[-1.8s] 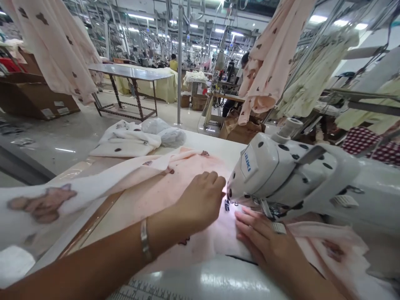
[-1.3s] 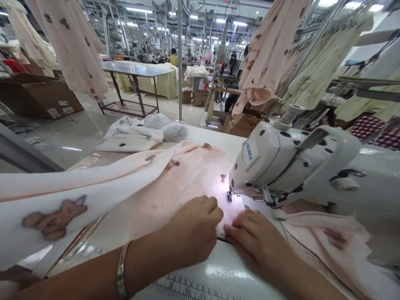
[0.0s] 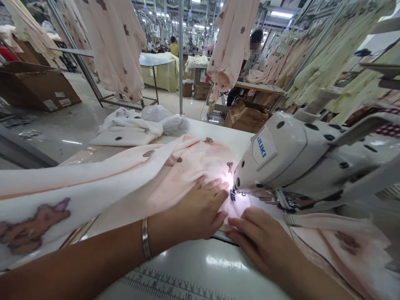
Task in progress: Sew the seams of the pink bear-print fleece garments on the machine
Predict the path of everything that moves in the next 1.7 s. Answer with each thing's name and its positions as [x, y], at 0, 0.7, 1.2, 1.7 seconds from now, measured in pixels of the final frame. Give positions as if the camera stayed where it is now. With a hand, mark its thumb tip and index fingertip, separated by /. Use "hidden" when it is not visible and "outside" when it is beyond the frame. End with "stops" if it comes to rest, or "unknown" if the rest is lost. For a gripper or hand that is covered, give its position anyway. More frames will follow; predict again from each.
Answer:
pink bear-print fleece garment: [175, 175] [183, 172] [184, 169] [173, 178]
left hand: [224, 209]/[230, 195] [227, 213]/[222, 219] [231, 206]/[225, 211] [215, 224]/[210, 212]
right hand: [235, 229]/[229, 219] [249, 213]/[238, 211] [247, 212]/[243, 198] [249, 221]/[241, 212]

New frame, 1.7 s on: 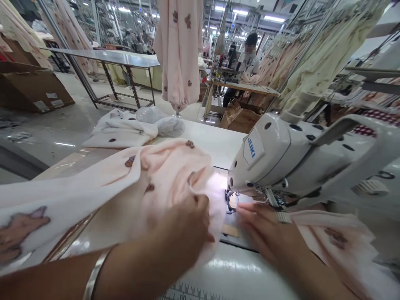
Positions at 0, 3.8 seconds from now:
pink bear-print fleece garment: [169, 179] [133, 235]
left hand: [210, 224]/[206, 212] [210, 269]/[208, 227]

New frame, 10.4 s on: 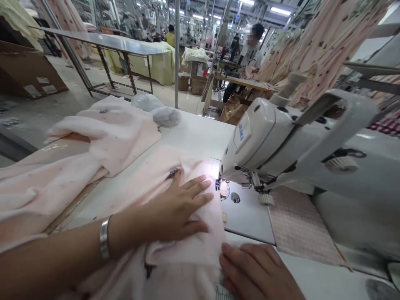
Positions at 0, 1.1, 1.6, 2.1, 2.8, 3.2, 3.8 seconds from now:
pink bear-print fleece garment: [153, 196] [123, 251] [105, 271] [100, 273] [96, 274] [96, 279] outside
small pink fleece strip: [194, 250] [185, 230] [172, 260] [173, 267] [172, 267] [170, 271] [153, 291]
red-handled thread snips: outside outside outside [307, 264] [331, 254] [230, 240] [356, 290]
left hand: [209, 229]/[215, 197] [202, 165]/[203, 162] [179, 186]/[184, 183] [178, 187]/[180, 188] [177, 187]/[179, 188] [177, 187]/[179, 189] [176, 165]/[178, 170]
right hand: [230, 272]/[221, 259] [224, 260]/[225, 264] unknown

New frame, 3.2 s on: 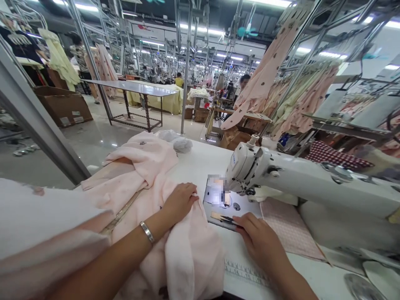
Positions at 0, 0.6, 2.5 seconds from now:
pink bear-print fleece garment: [147, 254] [147, 250] [186, 262]
small pink fleece strip: [194, 254] [191, 248] [226, 227]
red-handled thread snips: [233, 223] [292, 235] [292, 235]
left hand: [195, 195]/[197, 197] [201, 177]/[201, 179] [191, 218]/[186, 203]
right hand: [241, 226]/[234, 221] [220, 254]/[228, 255] [280, 261]/[283, 247]

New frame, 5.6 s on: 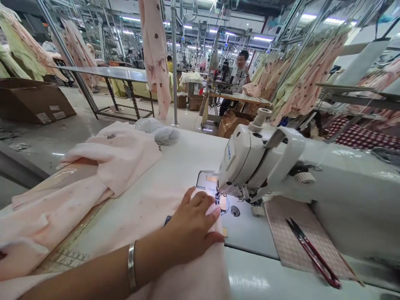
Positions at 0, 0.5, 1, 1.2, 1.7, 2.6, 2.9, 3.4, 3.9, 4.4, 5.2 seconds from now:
pink bear-print fleece garment: [153, 225] [156, 236] [163, 205] [167, 189] [169, 181] [159, 180] [119, 276] outside hidden hidden [131, 269]
left hand: [225, 237]/[221, 213] [231, 277]/[230, 275] [218, 267]/[212, 254] [216, 234]/[212, 230] [213, 217]/[213, 220] [215, 210]/[213, 212] [213, 276]/[211, 250] unknown

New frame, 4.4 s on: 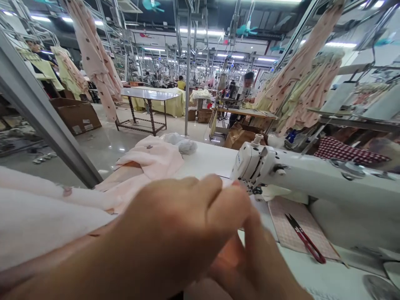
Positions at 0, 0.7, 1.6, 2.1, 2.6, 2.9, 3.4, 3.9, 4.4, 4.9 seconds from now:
pink bear-print fleece garment: [188, 287] [176, 233] [183, 239] [186, 235] [189, 241] [187, 227] [181, 212] [187, 202] [193, 201] [194, 197]
left hand: [228, 220]/[222, 226] [227, 219]/[229, 218] [228, 216]/[225, 217] [232, 213]/[231, 216] [230, 209]/[230, 213] [226, 198]/[224, 201] [227, 210]/[229, 211] [230, 217]/[235, 202] [226, 209]/[230, 209] [225, 209]/[229, 207]
right hand: [207, 265]/[239, 193] [225, 259]/[225, 250] unknown

